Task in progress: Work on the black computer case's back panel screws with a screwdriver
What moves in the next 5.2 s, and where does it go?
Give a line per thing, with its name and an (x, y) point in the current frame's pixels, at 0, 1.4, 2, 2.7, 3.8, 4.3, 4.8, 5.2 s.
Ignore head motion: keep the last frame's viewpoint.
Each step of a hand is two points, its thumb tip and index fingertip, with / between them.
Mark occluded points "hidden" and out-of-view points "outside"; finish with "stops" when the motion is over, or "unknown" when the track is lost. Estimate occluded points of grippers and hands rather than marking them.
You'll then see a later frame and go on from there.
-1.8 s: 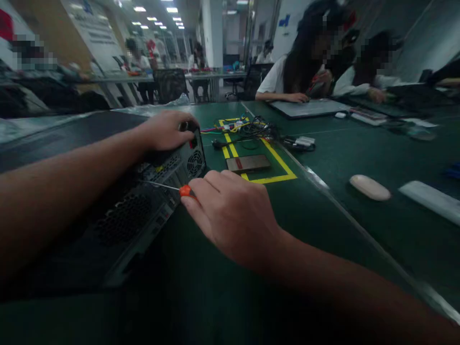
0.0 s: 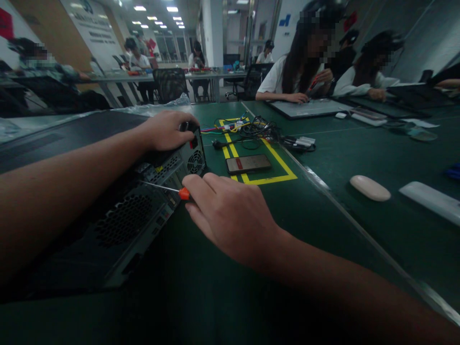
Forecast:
right hand: (191, 197)/(187, 190) (186, 200)/(188, 192) (190, 197)/(192, 198) (185, 197)/(198, 198) (189, 196)/(195, 200) (191, 201)/(197, 200) (191, 207)/(195, 210) (201, 203)/(202, 201)

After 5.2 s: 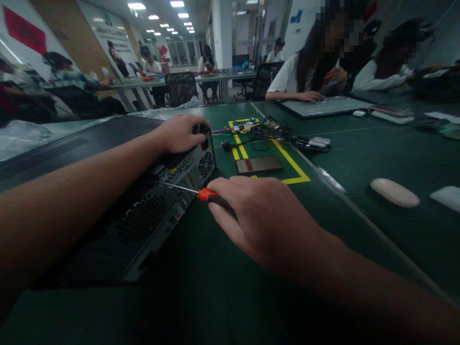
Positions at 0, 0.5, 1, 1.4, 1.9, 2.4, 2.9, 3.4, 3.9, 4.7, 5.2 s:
orange and black screwdriver: (203, 195) (209, 200) (212, 189) (205, 203) stops
right hand: (214, 205)/(215, 203) (219, 203)/(214, 197) (211, 197)/(218, 189) (202, 210)/(206, 206) (205, 207)/(207, 200) stops

